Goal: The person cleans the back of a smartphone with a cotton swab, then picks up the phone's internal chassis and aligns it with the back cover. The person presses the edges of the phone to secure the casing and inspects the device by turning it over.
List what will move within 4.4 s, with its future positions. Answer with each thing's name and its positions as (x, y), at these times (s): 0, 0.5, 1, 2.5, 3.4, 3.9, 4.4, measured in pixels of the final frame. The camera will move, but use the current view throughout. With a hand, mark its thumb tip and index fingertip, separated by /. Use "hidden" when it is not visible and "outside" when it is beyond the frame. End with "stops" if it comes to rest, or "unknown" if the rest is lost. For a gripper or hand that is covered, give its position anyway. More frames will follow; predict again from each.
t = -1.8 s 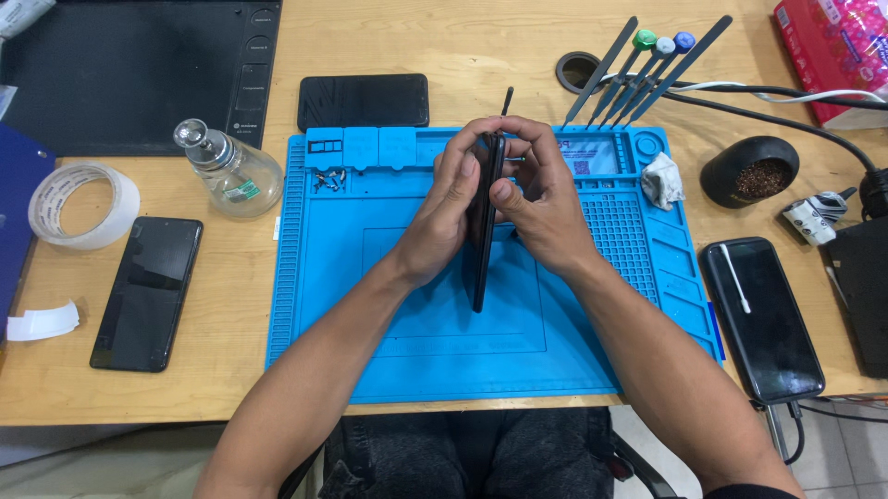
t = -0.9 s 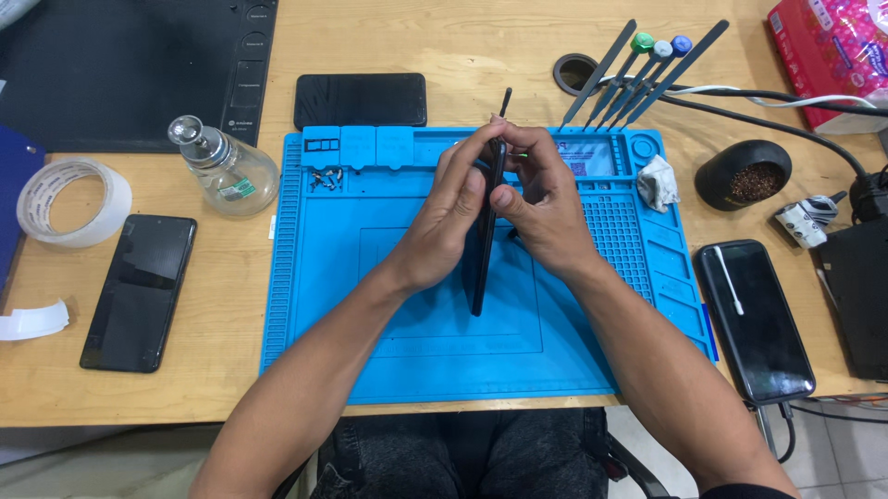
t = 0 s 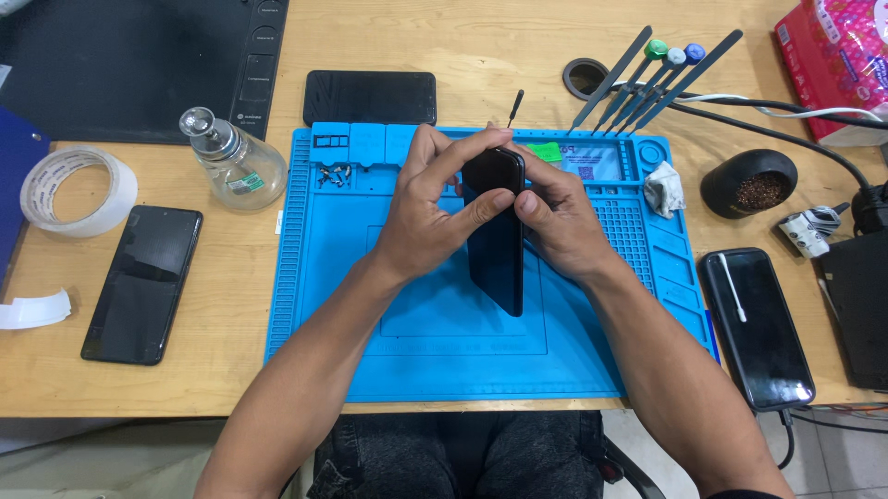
black smartphone with back cover: (495, 230) (493, 220) (486, 218) (475, 139) (490, 152) (506, 165) (537, 168)
left hand: (511, 200)/(505, 130) (491, 174)/(497, 145) (501, 184)/(489, 162) (395, 106)/(408, 104) (416, 119)/(419, 88) (473, 237)/(430, 103) (524, 232)/(495, 136)
right hand: (514, 191)/(480, 138) (531, 180)/(483, 181) (509, 190)/(497, 176) (516, 192)/(576, 76) (526, 231)/(573, 105) (563, 240)/(598, 111) (606, 221)/(592, 103)

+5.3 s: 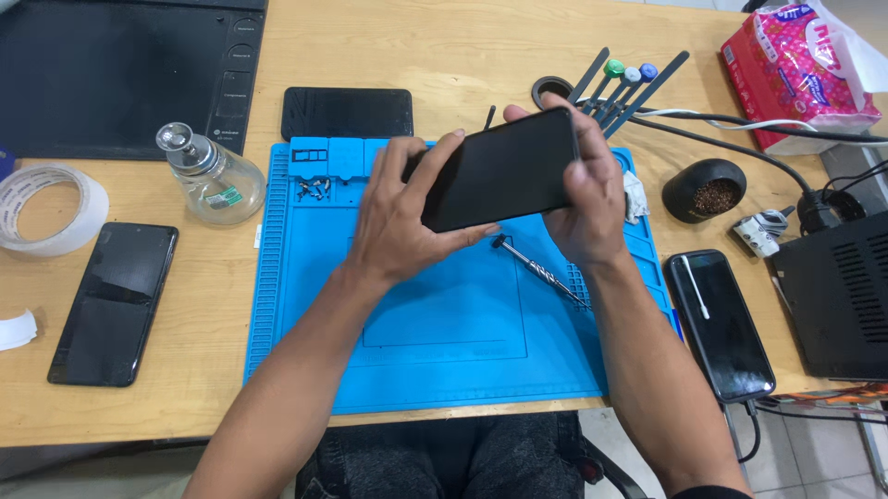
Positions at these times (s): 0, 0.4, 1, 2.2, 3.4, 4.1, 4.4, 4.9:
black smartphone with back cover: (494, 171) (495, 180) (478, 168) (490, 172) (465, 185) (466, 185) (480, 185) (491, 207)
left hand: (491, 229)/(460, 133) (488, 210)/(410, 125) (474, 221)/(407, 117) (476, 225)/(448, 143) (430, 155)/(412, 149) (427, 155)/(413, 144) (445, 163)/(426, 146) (510, 264)/(482, 152)
right hand: (576, 165)/(549, 95) (584, 140)/(562, 138) (516, 232)/(561, 99) (545, 195)/(553, 96) (485, 247)/(542, 113) (497, 247)/(547, 115) (498, 254)/(536, 122) (502, 240)/(510, 128)

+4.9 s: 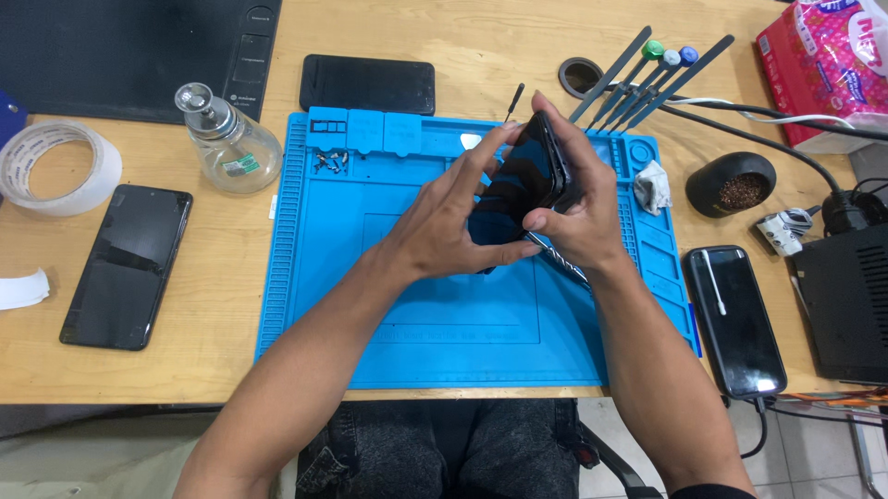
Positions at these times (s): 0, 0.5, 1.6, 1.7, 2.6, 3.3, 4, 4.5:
black smartphone with back cover: (519, 187) (520, 196) (523, 197) (523, 197) (523, 193) (517, 204) (545, 171) (516, 157)
left hand: (534, 247)/(514, 129) (527, 241)/(532, 150) (523, 258)/(533, 160) (526, 254)/(535, 158) (529, 244)/(530, 145) (497, 169)/(505, 155) (506, 207)/(505, 175) (477, 166)/(475, 138)
right hand: (530, 221)/(545, 104) (531, 233)/(532, 105) (529, 239)/(528, 113) (531, 239)/(529, 114) (530, 185)/(536, 135) (511, 187)/(517, 162) (631, 127)/(615, 125) (555, 168)/(562, 144)

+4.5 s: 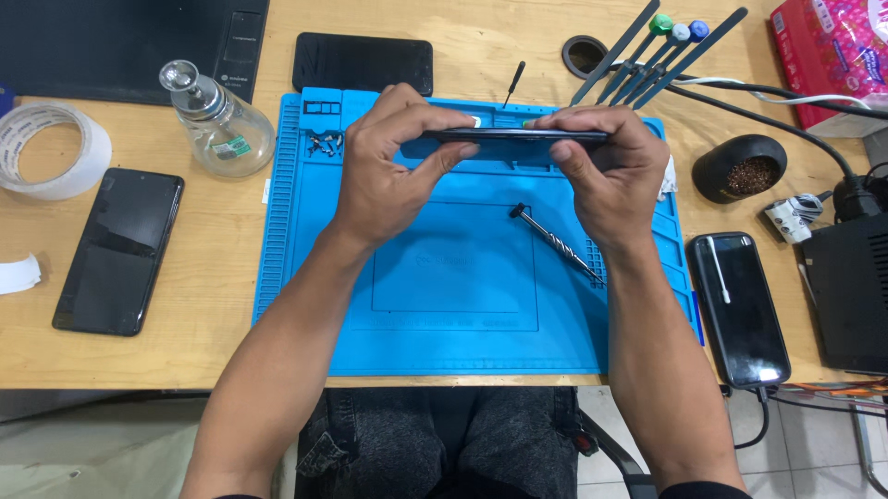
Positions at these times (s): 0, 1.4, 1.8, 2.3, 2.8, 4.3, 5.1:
black smartphone with back cover: (513, 137) (519, 152) (522, 147) (516, 142) (513, 141) (524, 137) (511, 155)
left hand: (473, 146)/(470, 116) (480, 147)/(488, 141) (470, 139)/(481, 133) (468, 135)/(474, 124) (472, 150)/(458, 107) (460, 131)/(463, 116) (476, 138)/(492, 128)
right hand: (554, 149)/(562, 123) (540, 160)/(551, 142) (557, 159)/(568, 134) (577, 147)/(584, 128) (561, 149)/(575, 125) (571, 136)/(582, 117) (574, 131)/(569, 123)

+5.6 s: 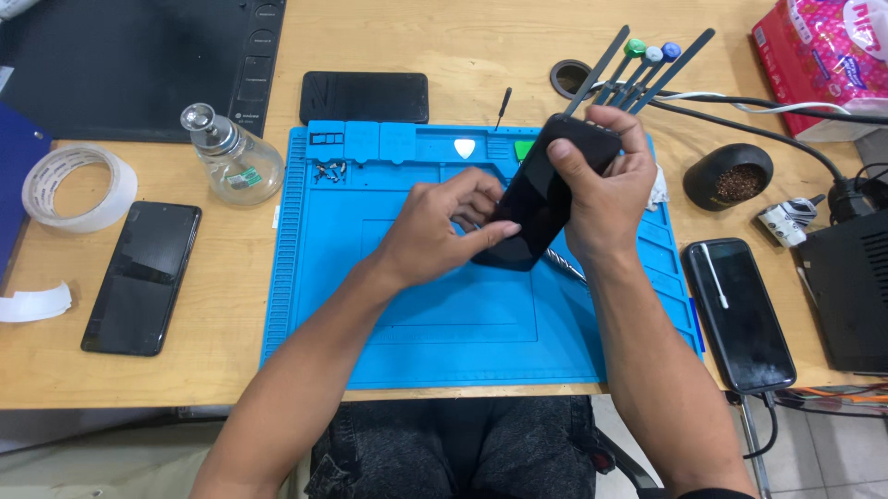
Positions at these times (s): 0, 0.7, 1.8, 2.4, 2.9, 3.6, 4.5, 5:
black smartphone with back cover: (542, 193) (504, 217) (496, 227) (489, 222) (488, 224) (495, 221) (509, 232) (509, 224)
left hand: (510, 227)/(503, 197) (502, 210)/(500, 151) (501, 207)/(522, 170) (503, 205)/(510, 166) (500, 200)/(510, 178) (497, 196)/(493, 170) (502, 215)/(502, 187) (502, 204)/(504, 180)
right hand: (551, 143)/(592, 113) (538, 176)/(507, 166) (535, 201)/(510, 194) (532, 180)/(520, 165) (531, 191)/(525, 169) (521, 192)/(515, 169) (524, 203)/(526, 189) (521, 194)/(516, 178)

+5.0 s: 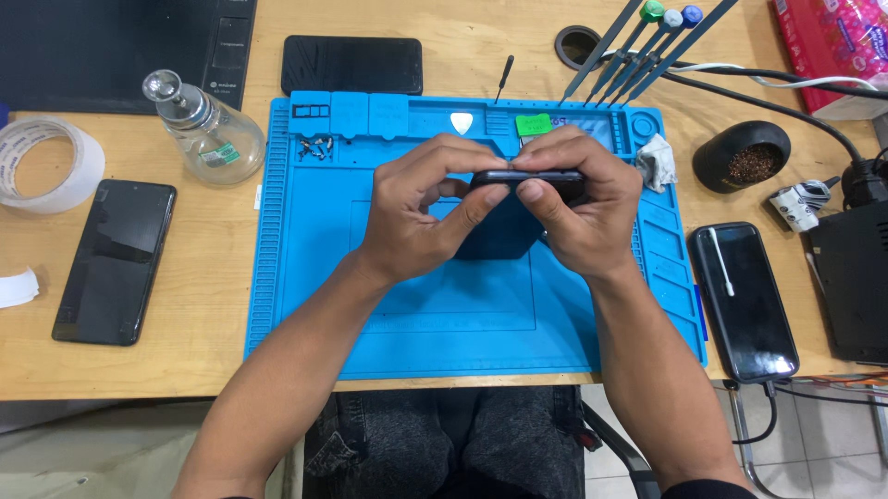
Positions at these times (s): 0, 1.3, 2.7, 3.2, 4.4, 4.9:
black smartphone with back cover: (509, 211) (488, 175) (477, 168) (459, 158) (475, 158) (483, 161)
left hand: (502, 188)/(505, 161) (453, 177)/(460, 155) (463, 163)/(473, 150) (432, 152)/(438, 134) (450, 146)/(454, 130) (465, 148)/(470, 133)
right hand: (524, 177)/(519, 158) (520, 173)/(525, 141) (497, 159)/(498, 153) (545, 148)/(547, 136) (539, 151)/(537, 136) (535, 152)/(529, 138)

